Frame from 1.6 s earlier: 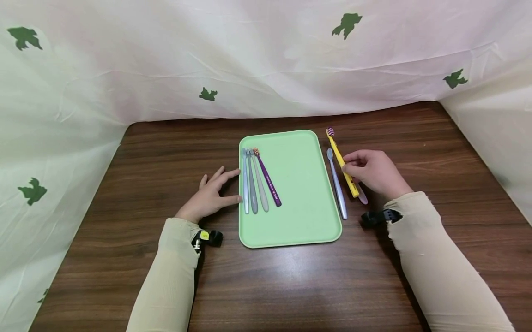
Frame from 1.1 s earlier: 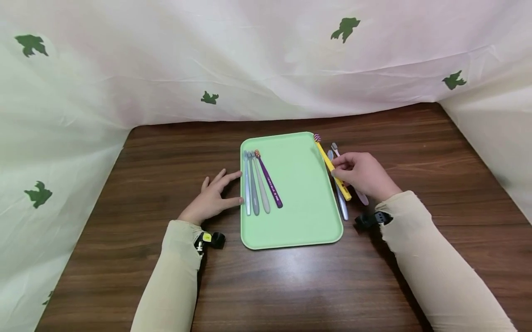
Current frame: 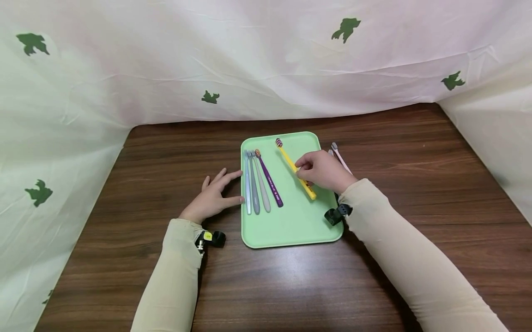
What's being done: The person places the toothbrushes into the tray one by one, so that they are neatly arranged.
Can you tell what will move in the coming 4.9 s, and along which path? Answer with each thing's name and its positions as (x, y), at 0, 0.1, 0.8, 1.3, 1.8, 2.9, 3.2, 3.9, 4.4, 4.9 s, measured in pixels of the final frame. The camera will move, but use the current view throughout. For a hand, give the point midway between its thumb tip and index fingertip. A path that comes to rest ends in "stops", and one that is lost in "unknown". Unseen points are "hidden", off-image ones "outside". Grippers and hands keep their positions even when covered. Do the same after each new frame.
yellow toothbrush: (296, 171) (293, 172) (282, 174) stops
right hand: (301, 171) (299, 172) (287, 174) (284, 175) (283, 176) (287, 176) (291, 180) (303, 180) (320, 180) (331, 173)

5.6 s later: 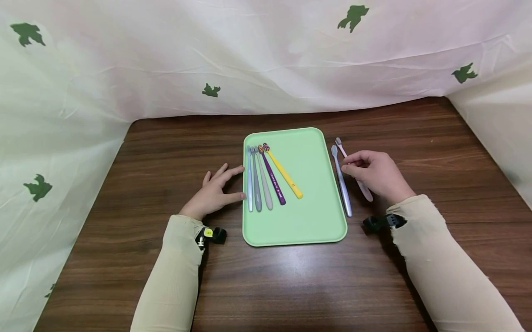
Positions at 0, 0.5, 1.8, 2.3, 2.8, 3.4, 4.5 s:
right hand: (349, 166) (355, 167) (359, 173) (359, 171) (359, 171) (360, 171) (357, 166)

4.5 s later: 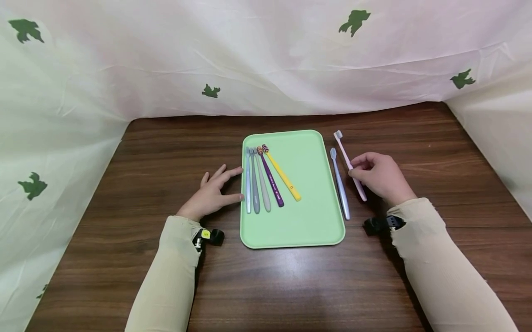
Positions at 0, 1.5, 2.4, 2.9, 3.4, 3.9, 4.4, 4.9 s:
pink toothbrush: (351, 168) (327, 176) (313, 174) (303, 172) (295, 171) (291, 171) stops
right hand: (356, 169) (334, 179) (320, 177) (309, 175) (302, 174) (296, 174) (296, 174) (309, 175)

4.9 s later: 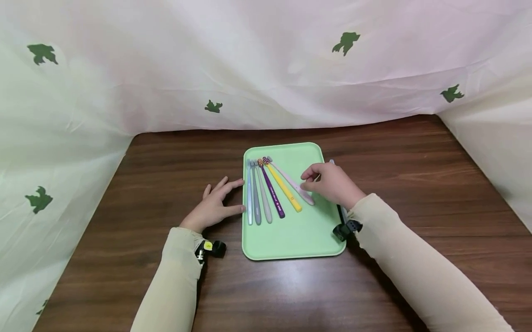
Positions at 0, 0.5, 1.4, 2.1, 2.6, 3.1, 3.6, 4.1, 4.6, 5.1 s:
light blue toothbrush: (341, 212) (341, 212) (341, 212) (341, 212) (343, 193) (345, 196) (346, 197) (344, 194) (342, 191) (339, 190)
right hand: (307, 185) (323, 191) (340, 184) (343, 186) (342, 191) (343, 194) (344, 193) (343, 192) (343, 189) (340, 189)

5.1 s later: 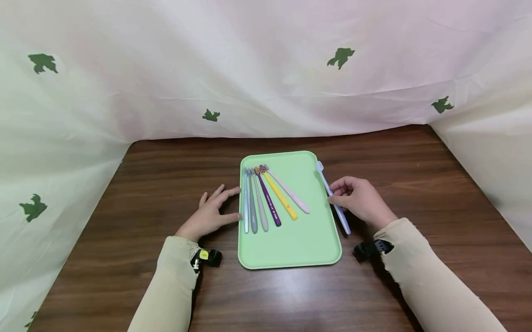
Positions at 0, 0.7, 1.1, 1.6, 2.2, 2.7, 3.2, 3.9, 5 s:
light blue toothbrush: (333, 198) (320, 195) (313, 191) (308, 189) (301, 187) (296, 186) stops
right hand: (335, 196) (321, 194) (314, 191) (309, 188) (304, 187) (297, 185) (296, 184) (304, 182) (334, 187)

